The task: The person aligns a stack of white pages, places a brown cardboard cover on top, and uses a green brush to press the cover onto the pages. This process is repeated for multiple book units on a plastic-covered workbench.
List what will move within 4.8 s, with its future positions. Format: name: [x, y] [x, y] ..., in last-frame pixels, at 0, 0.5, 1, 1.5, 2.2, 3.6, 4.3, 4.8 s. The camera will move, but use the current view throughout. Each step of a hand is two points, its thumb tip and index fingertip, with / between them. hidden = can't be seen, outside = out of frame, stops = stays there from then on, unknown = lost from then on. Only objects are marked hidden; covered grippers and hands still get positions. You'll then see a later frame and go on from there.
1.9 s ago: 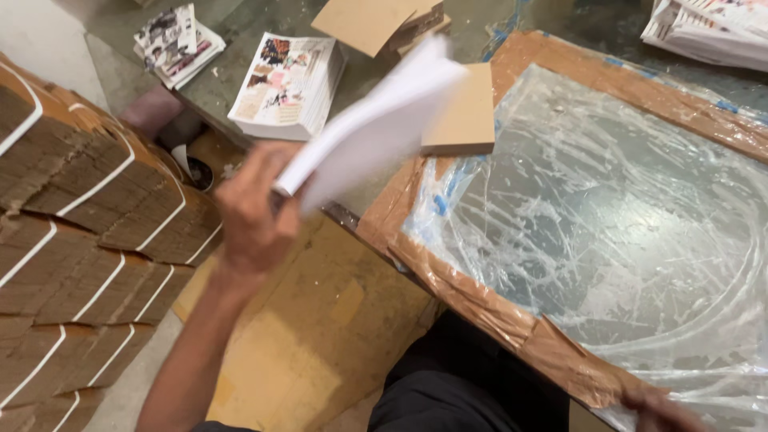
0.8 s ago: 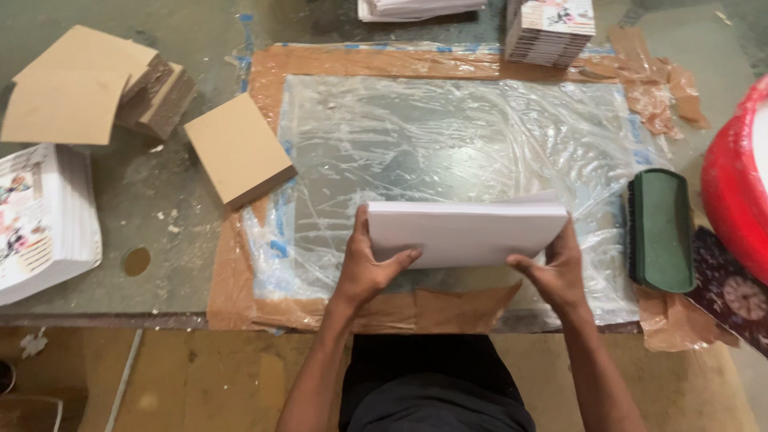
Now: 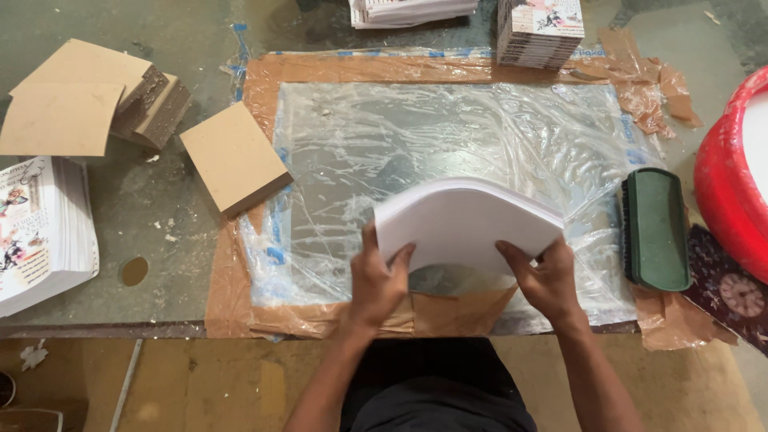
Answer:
stack of white paper sheets: [466, 224] [512, 242] [474, 240] [503, 256] [483, 246] [499, 240] [545, 230] [454, 271]
left hand: [415, 244]/[396, 216] [395, 270]/[361, 209] [457, 289]/[429, 258] [456, 294]/[438, 253] [456, 292]/[416, 229] [412, 273]/[420, 253] [405, 325]/[375, 271] [432, 280]/[412, 246]
right hand: [502, 250]/[516, 228] [565, 277]/[588, 234] [514, 310]/[509, 271] [500, 291]/[524, 255] [503, 280]/[521, 215] [528, 246]/[529, 230] [566, 242]/[572, 212] [472, 258]/[426, 250]

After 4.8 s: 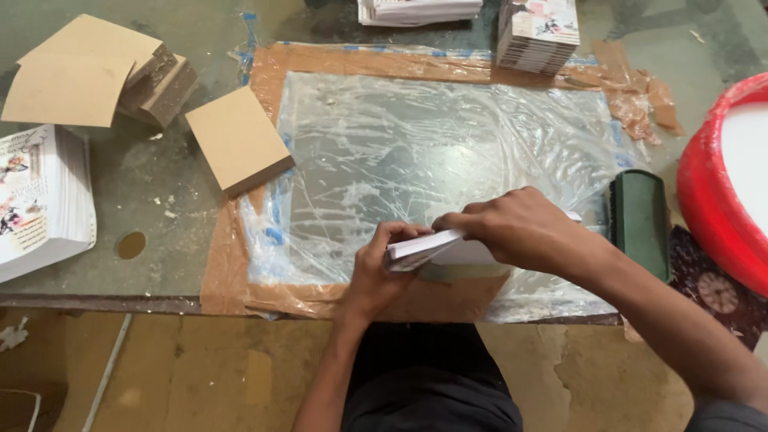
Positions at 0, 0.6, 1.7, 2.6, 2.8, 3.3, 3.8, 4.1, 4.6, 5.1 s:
stack of white paper sheets: [454, 248] [484, 230] [470, 235] [466, 236] [468, 241] [504, 239] [492, 230] [488, 224] [465, 226] [421, 234]
left hand: [431, 257]/[414, 223] [429, 236]/[408, 217] [440, 247]/[391, 217] [426, 261]/[401, 213] [427, 253]/[406, 220] [442, 247]/[420, 222] [432, 272]/[413, 242] [464, 299]/[408, 245] [479, 321]/[433, 259] [475, 296]/[413, 246]
right hand: [471, 236]/[427, 227] [548, 251]/[613, 156] [503, 273]/[528, 215] [516, 251]/[529, 200] [508, 265]/[519, 222] [528, 254]/[550, 232] [530, 246]/[546, 223] [520, 254]/[532, 247] [458, 303]/[460, 277] [449, 316]/[458, 253]

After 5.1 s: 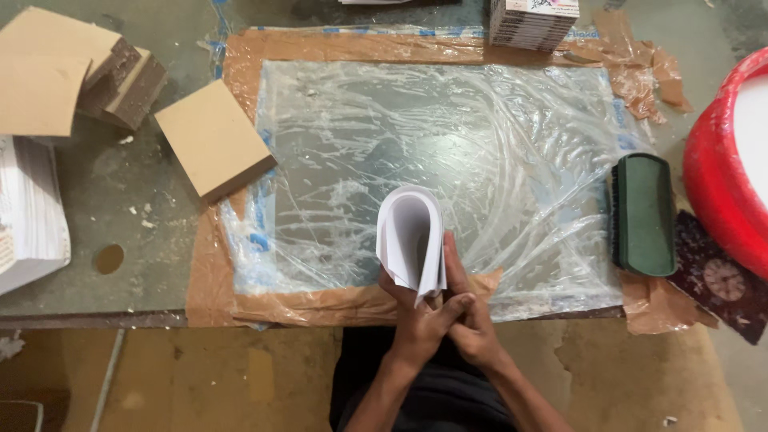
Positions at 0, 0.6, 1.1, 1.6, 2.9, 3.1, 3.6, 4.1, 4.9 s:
stack of white paper sheets: [410, 228] [441, 230] [445, 263] [444, 259] [452, 229] [456, 228] [454, 220] [452, 224] [485, 271]
left hand: [468, 291]/[403, 240] [464, 267]/[408, 228] [471, 268]/[396, 240] [473, 270]/[398, 238] [397, 256]/[371, 235] [394, 253]/[377, 231] [400, 247]/[367, 224] [389, 254]/[364, 229] [409, 283]/[400, 259]
right hand: [442, 311]/[449, 246] [480, 197]/[459, 143] [363, 211]/[337, 157] [359, 181]/[347, 122] [488, 249]/[523, 221] [496, 235]/[515, 212] [481, 241]/[498, 222] [490, 250]/[512, 214] [548, 299]/[542, 271]

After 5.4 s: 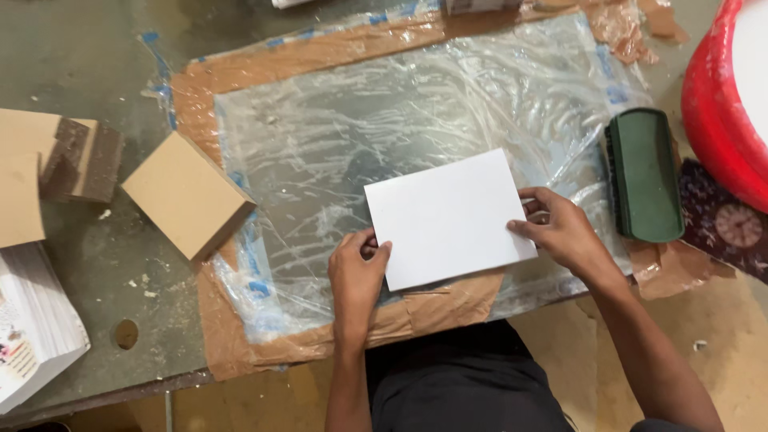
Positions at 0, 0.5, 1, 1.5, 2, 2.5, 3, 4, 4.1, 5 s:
stack of white paper sheets: [449, 220] [442, 217] [440, 235] stops
green brush: [644, 175] [644, 175] [635, 170] [530, 158] outside outside [540, 168] [554, 177] [554, 177] [598, 164]
dark card with clock picture: [731, 223] [731, 223] [731, 223] [731, 223] [731, 223] [731, 223] [731, 223] outside outside outside
left hand: [388, 244]/[376, 232] [387, 245]/[358, 203] [391, 256]/[387, 226] [393, 262]/[384, 223] [394, 265]/[383, 225] [393, 261]/[382, 222] [390, 262]/[378, 223] [399, 266]/[384, 225] stops
right hand: [511, 225]/[517, 198] [506, 225]/[515, 194] [584, 208]/[623, 179] [534, 208]/[552, 172] outside [767, 141]/outside [530, 211]/[541, 167] outside [727, 259]/[747, 242] [586, 190]/[598, 151]

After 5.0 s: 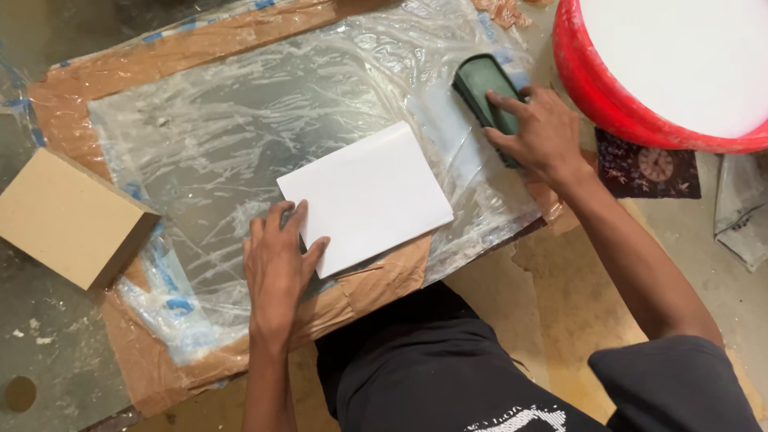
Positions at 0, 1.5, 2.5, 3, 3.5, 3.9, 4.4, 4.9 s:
green brush: [494, 106] [475, 111] [509, 146] [381, 143] [281, 252] [412, 119] [506, 116] [506, 116]
brown cardboard cover: [66, 217] [66, 217] [66, 217] [66, 217] [66, 217] [66, 217] [54, 229] [380, 202]
left hand: [327, 240]/[302, 201] [323, 247]/[299, 207] [308, 240]/[292, 209] [436, 193]/[428, 182] [453, 194]/[421, 180] [376, 291]/[359, 273] [106, 207]/[78, 245] [351, 234]/[352, 197]
right hand: [489, 132]/[492, 93] [467, 137]/[474, 104] [487, 161]/[503, 111] [356, 169]/[383, 65] [268, 289]/[261, 217] [401, 151]/[400, 103] [465, 180]/[472, 147] [456, 192]/[439, 174]

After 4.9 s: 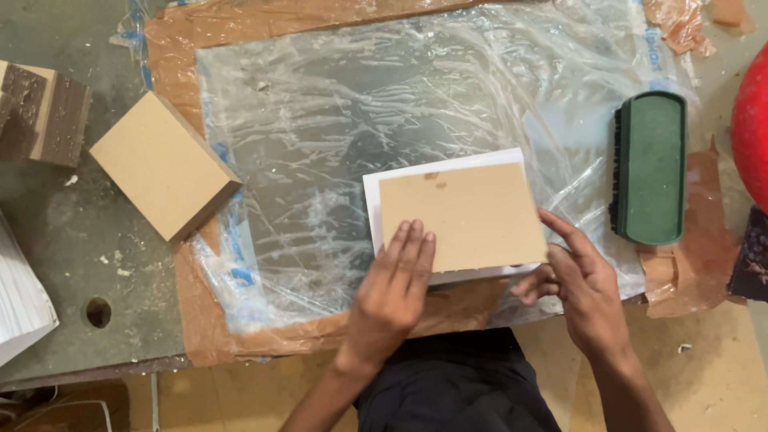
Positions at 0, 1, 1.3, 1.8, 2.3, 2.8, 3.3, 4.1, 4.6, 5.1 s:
brown cardboard cover: [461, 218] [457, 209] [457, 207] [456, 208] [457, 214] [462, 224] [459, 223] [455, 218] [454, 220] [452, 198]
left hand: [417, 259]/[432, 227] [415, 275]/[438, 229] [412, 274]/[438, 229] [417, 272]/[435, 232] [416, 273]/[437, 235] [403, 206]/[367, 163] [402, 204]/[372, 174] [383, 197]/[363, 174] [413, 244]/[384, 200] [407, 238]/[354, 177]
right hand: [553, 248]/[541, 215] [532, 248]/[522, 211] [533, 248]/[524, 211] [531, 249]/[521, 212] [532, 253]/[521, 216] [464, 262]/[459, 227] [454, 263]/[453, 228] [455, 259]/[459, 221] [452, 249]/[459, 216] [491, 245]/[489, 215]

